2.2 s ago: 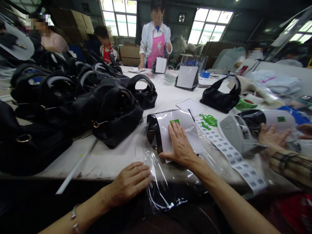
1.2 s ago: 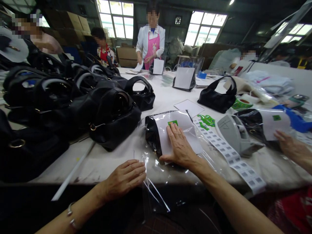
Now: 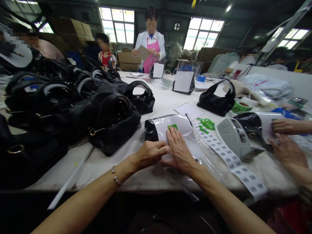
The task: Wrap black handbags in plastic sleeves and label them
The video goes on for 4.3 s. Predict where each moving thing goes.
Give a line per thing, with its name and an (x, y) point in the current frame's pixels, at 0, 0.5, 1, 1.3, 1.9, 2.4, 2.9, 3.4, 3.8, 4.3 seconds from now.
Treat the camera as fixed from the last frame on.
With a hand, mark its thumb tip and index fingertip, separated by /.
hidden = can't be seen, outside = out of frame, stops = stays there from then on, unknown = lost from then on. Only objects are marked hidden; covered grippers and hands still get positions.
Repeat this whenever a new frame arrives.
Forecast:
left hand: (166, 150)/(167, 154) (133, 164)/(144, 163) (141, 172)/(144, 172) (139, 177)/(141, 176) (138, 169)/(139, 169) (136, 179)/(141, 179) (136, 180)/(143, 177) (150, 161)/(152, 164) (164, 145)/(164, 147) (164, 143)/(164, 146)

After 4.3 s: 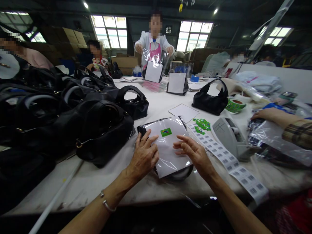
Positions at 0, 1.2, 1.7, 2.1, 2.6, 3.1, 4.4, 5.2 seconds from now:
left hand: (157, 150)/(158, 152) (164, 153)/(167, 152) (164, 152)/(168, 151) (164, 153)/(168, 151) (164, 153)/(168, 152) (163, 153)/(166, 151) (163, 152)/(166, 148) (151, 152)/(155, 152)
right hand: (179, 144)/(175, 137) (176, 147)/(177, 145) (259, 139)/(259, 140) (243, 132)/(243, 138) (259, 151)/(263, 157) (230, 151)/(228, 154) (170, 147)/(173, 142) (183, 149)/(185, 143)

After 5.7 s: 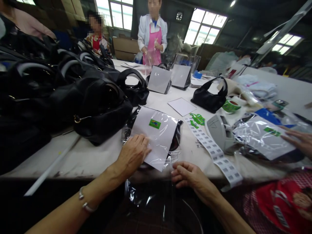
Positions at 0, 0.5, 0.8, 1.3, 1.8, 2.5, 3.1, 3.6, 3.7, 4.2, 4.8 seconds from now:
left hand: (149, 148)/(147, 142) (153, 150)/(150, 141) (154, 152)/(150, 140) (154, 153)/(150, 140) (154, 153)/(151, 140) (156, 155)/(151, 142) (156, 156)/(154, 155) (149, 188)/(151, 169) (156, 202)/(154, 173) (149, 178)/(152, 180) (145, 153)/(144, 159)
right hand: (175, 166)/(174, 170) (170, 173)/(170, 178) (176, 175)/(177, 182) (174, 178)/(178, 185) (173, 172)/(176, 178) (181, 162)/(182, 169) (181, 189)/(169, 186) (164, 157)/(160, 158) (165, 158)/(160, 159) (159, 155)/(160, 162) (158, 150)/(160, 155)

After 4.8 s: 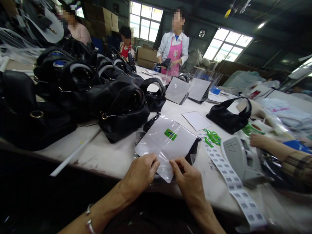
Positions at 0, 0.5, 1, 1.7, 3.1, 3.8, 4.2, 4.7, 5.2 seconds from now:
left hand: (157, 161)/(156, 167) (156, 157)/(156, 161) (156, 157)/(157, 162) (158, 159)/(164, 155) (160, 161)/(161, 155) (158, 161)/(164, 156) (158, 161)/(164, 157) (160, 161)/(164, 158) (159, 158)/(163, 153)
right hand: (171, 161)/(172, 167) (172, 159)/(176, 159) (167, 167)/(160, 158) (176, 159)/(169, 149) (273, 189)/(271, 195) (164, 151)/(168, 151) (163, 147)/(165, 150) (167, 149)/(165, 121) (165, 147)/(170, 121)

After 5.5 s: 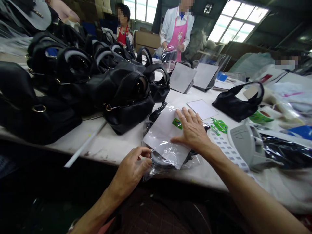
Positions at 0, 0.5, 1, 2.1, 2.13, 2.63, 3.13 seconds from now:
black handbag in clear plastic sleeve with white card and green sticker: (171, 135) (172, 135) (173, 136) (175, 136) (174, 137) (177, 140) (177, 140)
left hand: (153, 159)/(153, 154) (146, 175)/(145, 181) (143, 170)/(141, 178) (161, 172)/(161, 179) (162, 173)/(161, 179) (172, 180)/(172, 185) (173, 182)/(173, 187)

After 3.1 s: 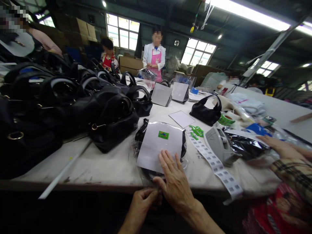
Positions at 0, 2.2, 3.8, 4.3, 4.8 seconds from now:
right hand: (156, 175)/(159, 155) (174, 162)/(174, 152) (238, 145)/(237, 146) unknown

